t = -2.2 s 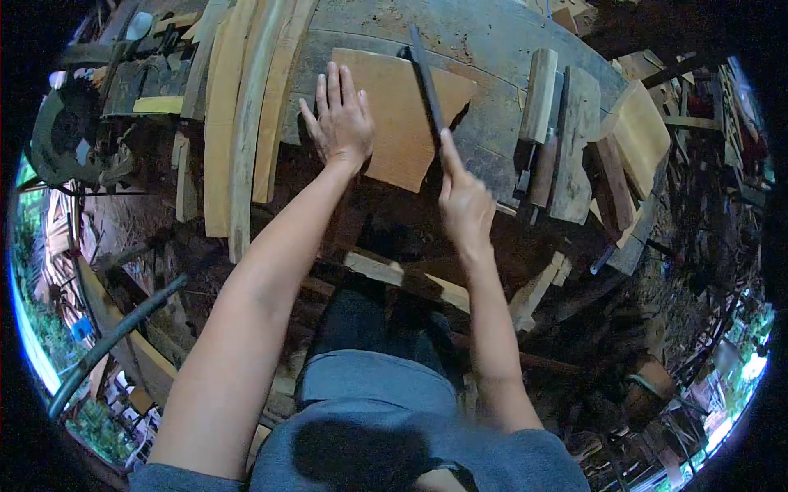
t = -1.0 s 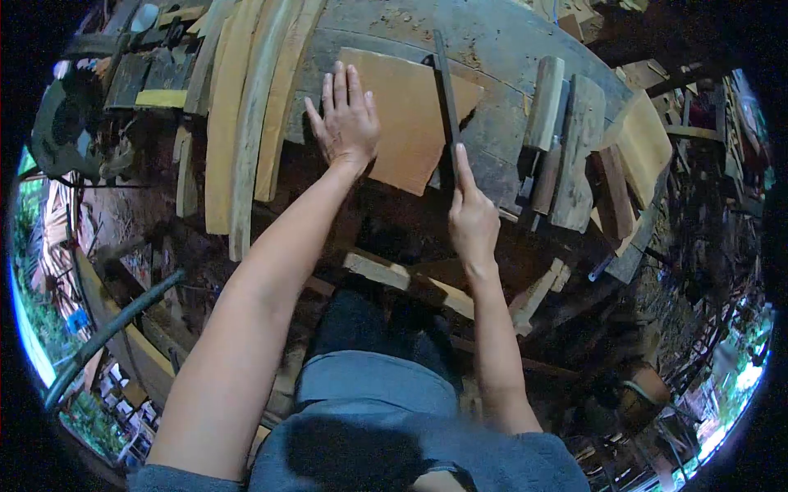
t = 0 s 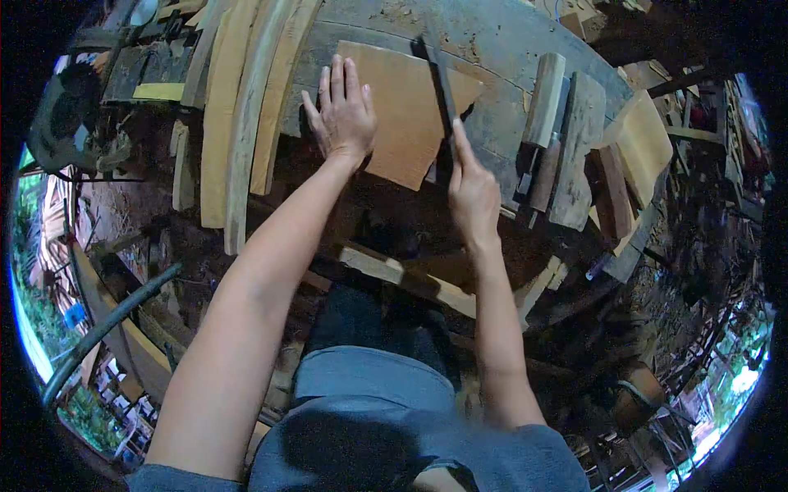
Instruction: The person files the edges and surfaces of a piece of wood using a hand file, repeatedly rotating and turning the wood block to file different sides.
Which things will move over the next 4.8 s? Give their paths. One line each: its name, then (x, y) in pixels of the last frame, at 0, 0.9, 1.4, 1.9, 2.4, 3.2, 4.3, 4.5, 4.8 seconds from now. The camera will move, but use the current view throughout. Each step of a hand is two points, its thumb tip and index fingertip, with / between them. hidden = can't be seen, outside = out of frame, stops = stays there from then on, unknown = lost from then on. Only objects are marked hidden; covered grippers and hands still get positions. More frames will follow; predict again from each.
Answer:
long metal hand file: (446, 96) (455, 79) (465, 68) (469, 76) (451, 102) (485, 92) (425, 66) (417, 82) (423, 58)
right hand: (457, 162)/(461, 120) (458, 139)/(467, 102) (462, 122)/(474, 88) (463, 137)/(476, 101) (452, 162)/(463, 123) (476, 148)/(490, 114) (438, 131)/(435, 92) (434, 143)/(430, 103) (436, 118)/(435, 81)

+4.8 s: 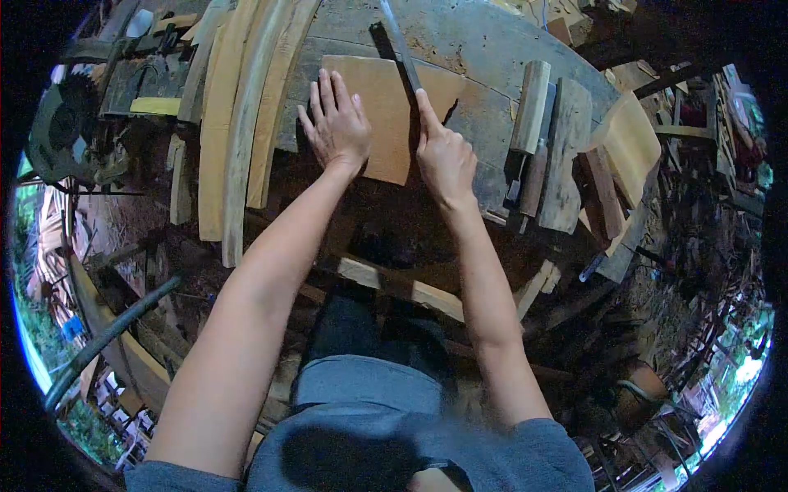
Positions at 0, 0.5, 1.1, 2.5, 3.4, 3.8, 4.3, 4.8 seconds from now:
flat brown wooden board: (385, 119) (386, 120) (387, 120) hidden hidden (389, 102) (397, 126) (381, 122)
long metal hand file: (411, 71) (425, 80) (429, 113) (455, 62) (469, 59) (486, 101) (464, 69) (440, 139)
right hand: (425, 130)/(423, 94) (436, 139)/(436, 103) (442, 175)/(444, 133) (450, 114)/(457, 82) (462, 99)/(471, 75) (482, 133)/(497, 113) (466, 111)/(474, 105) (421, 189)/(443, 171)

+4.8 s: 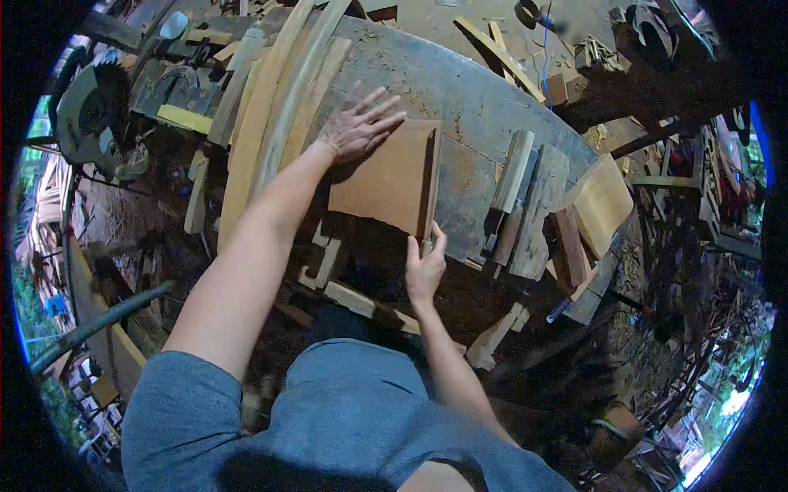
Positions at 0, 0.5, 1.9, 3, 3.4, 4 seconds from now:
flat brown wooden board: (387, 176) (379, 176) (394, 152) stops
long metal hand file: (433, 197) (393, 207) (416, 137) (434, 143) (448, 123) (431, 152)
left hand: (386, 133)/(405, 113) (334, 194)/(310, 185) (353, 124)/(343, 112) (350, 128)/(346, 111) stops
right hand: (413, 237)/(433, 223) (393, 256)/(414, 233) (427, 185)/(425, 152) (434, 188)/(441, 157) (446, 167)/(456, 140) (434, 201)/(441, 169)

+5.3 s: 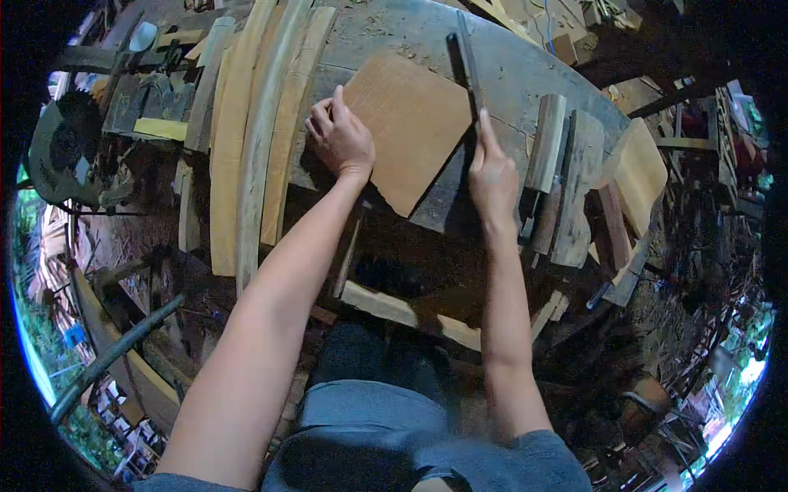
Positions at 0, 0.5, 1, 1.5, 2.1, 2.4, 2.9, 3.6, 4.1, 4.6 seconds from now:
long metal hand file: (477, 92) (475, 90) (460, 119) (466, 112) (464, 83) (467, 93) (479, 92) (454, 80) (450, 81) (455, 99)
right hand: (476, 147)/(483, 112) (476, 143)/(484, 110) (463, 177)/(471, 137) (471, 174)/(477, 133) (471, 134)/(476, 102) (473, 147)/(478, 107) (478, 147)/(486, 109) (465, 132)/(467, 95) (459, 141)/(458, 104) (461, 157)/(465, 117)

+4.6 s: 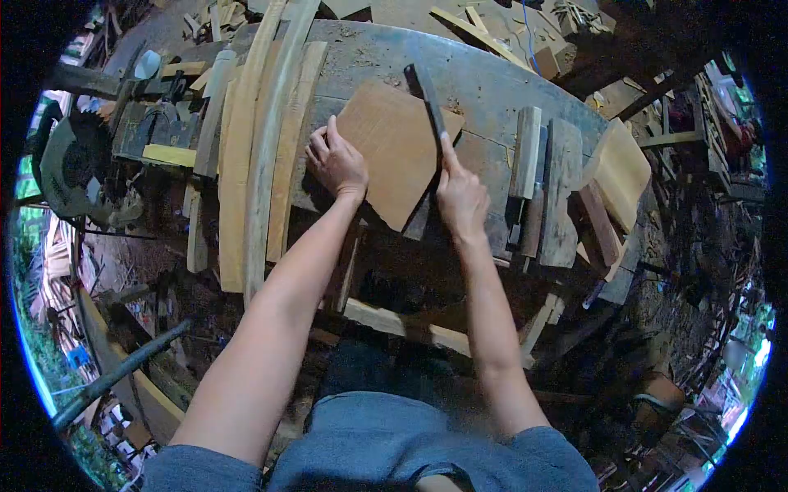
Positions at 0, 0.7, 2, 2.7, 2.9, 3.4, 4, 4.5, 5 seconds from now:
long metal hand file: (437, 121) (445, 135) (450, 105) (411, 148) (420, 117) (395, 155) (409, 152) (429, 139) (445, 120)
right hand: (447, 173)/(447, 136) (456, 187)/(456, 149) (456, 156)/(458, 123) (431, 202)/(423, 167) (430, 174)/(428, 138) (416, 207)/(412, 172) (428, 201)/(425, 166) (442, 186)/(441, 155) (451, 171)/(451, 139)

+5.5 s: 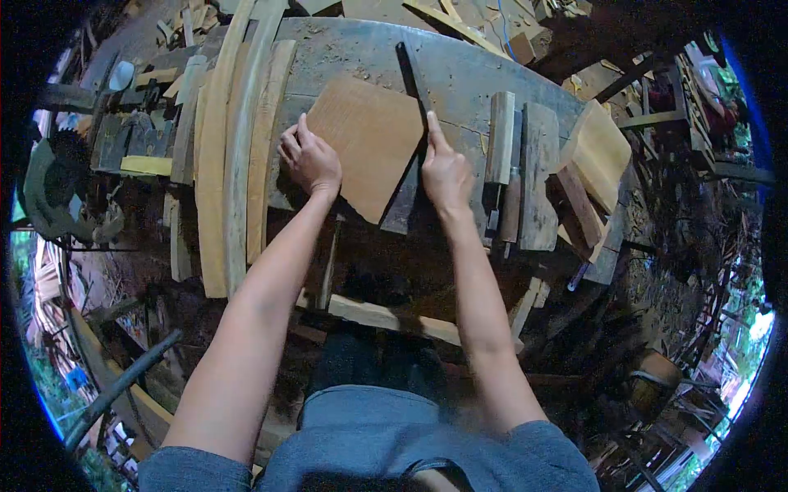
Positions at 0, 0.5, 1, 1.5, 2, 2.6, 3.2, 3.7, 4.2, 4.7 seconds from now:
flat brown wooden board: (367, 146) (369, 145) (370, 143) (357, 139) (355, 152) (352, 189) (360, 187) (384, 227) (450, 325) (405, 284)
long metal hand file: (425, 100) (414, 123) (460, 126) (467, 145) (474, 139) (476, 148) (471, 164) (476, 155) (498, 133) (479, 138)
left hand: (313, 134)/(303, 114) (313, 134)/(302, 115) (312, 134)/(301, 114) (415, 160)/(389, 120) (435, 157)/(433, 121) (348, 247)/(364, 222) (331, 223)/(316, 228) (315, 264)/(322, 256) (320, 354)/(349, 334) (290, 298)/(323, 287)
right hand: (430, 145)/(433, 112) (423, 175)/(426, 138) (454, 161)/(462, 135) (468, 174)/(469, 153) (472, 172)/(473, 156) (472, 171)/(473, 154) (468, 188)/(468, 170) (469, 188)/(469, 171) (469, 218)/(469, 198) (468, 192)/(469, 177)

